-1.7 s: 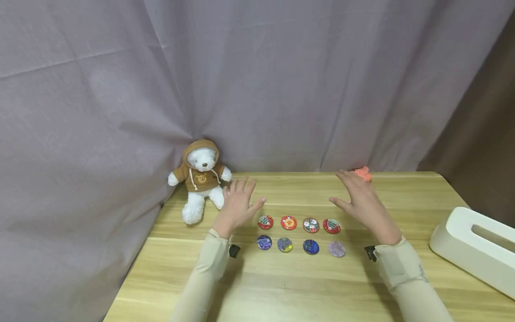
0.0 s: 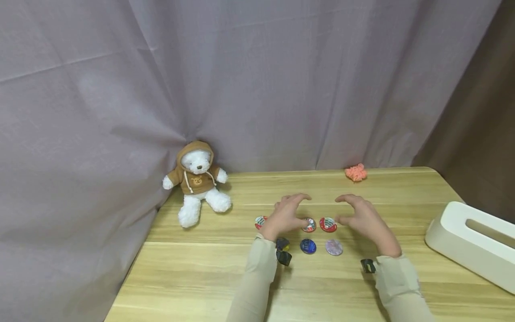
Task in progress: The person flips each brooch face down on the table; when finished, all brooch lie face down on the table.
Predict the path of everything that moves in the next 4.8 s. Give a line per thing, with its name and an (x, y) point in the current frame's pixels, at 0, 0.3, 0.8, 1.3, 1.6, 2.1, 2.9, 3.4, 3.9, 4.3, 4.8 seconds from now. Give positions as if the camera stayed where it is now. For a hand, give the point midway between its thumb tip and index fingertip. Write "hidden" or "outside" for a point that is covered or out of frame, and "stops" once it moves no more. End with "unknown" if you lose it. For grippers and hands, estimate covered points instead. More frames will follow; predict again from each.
left hand: (318, 210) (322, 212) (330, 217) (329, 221) (329, 223) (331, 227) (330, 227) (332, 226) (333, 223) stops
right hand: (344, 208) (342, 209) (342, 213) (343, 220) (345, 224) (341, 227) (342, 228) (343, 226) (343, 221) stops

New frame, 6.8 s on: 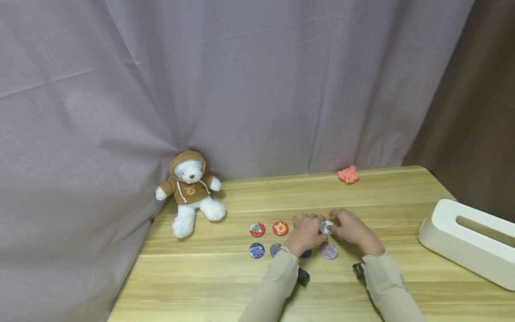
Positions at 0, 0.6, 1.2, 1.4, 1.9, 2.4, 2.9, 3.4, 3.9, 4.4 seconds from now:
left hand: (333, 228) (318, 213) (308, 216) (304, 222) (305, 229) (305, 229) (306, 231) (305, 234) (305, 234) (306, 228)
right hand: (337, 221) (327, 211) (321, 211) (319, 215) (317, 223) (314, 229) (315, 230) (314, 231) (314, 231) (313, 227)

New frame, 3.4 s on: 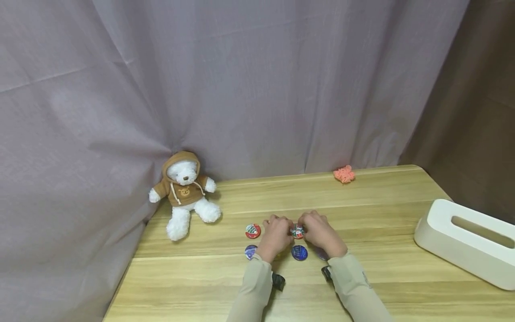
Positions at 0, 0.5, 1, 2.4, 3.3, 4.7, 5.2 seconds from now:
left hand: (301, 235) (301, 235) (302, 229) (301, 226) (301, 227) (298, 222) (286, 222)
right hand: (310, 232) (310, 232) (309, 227) (312, 226) (309, 227) (303, 224) (294, 222)

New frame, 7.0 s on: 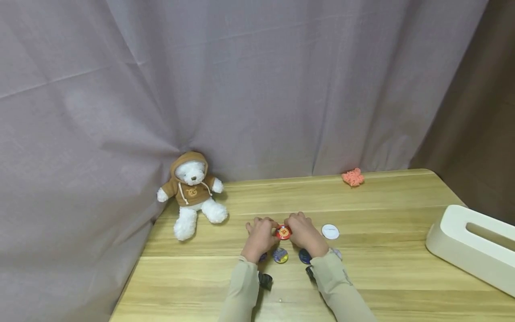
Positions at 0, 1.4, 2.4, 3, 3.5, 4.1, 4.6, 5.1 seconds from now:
left hand: (288, 234) (286, 225) (287, 228) (286, 228) (287, 230) (284, 232) (278, 224) (266, 222)
right hand: (298, 233) (294, 226) (296, 228) (295, 228) (294, 230) (294, 230) (290, 221) (278, 219)

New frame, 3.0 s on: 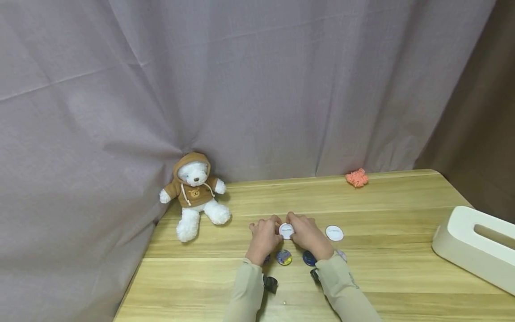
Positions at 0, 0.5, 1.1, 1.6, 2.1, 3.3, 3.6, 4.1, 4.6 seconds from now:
left hand: (290, 229) (290, 232) (288, 234) (282, 225) (270, 224) (266, 236) (266, 238) (265, 237) (264, 234)
right hand: (299, 229) (297, 231) (297, 232) (293, 222) (282, 220) (277, 236) stops

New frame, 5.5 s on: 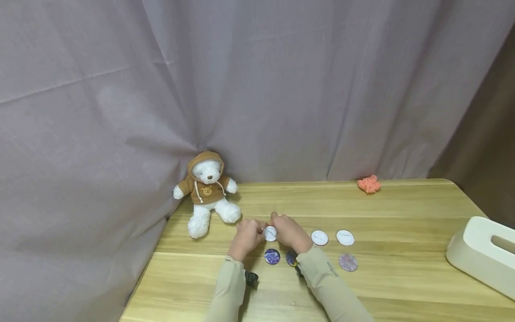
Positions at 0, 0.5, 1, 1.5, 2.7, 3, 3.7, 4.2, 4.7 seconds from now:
left hand: (275, 233) (275, 236) (276, 235) (274, 238) (271, 230) (271, 238) (273, 252) (274, 260) (277, 259)
right hand: (285, 228) (281, 228) (283, 230) (284, 232) (285, 232) (286, 237) (288, 251) (292, 254) (292, 256)

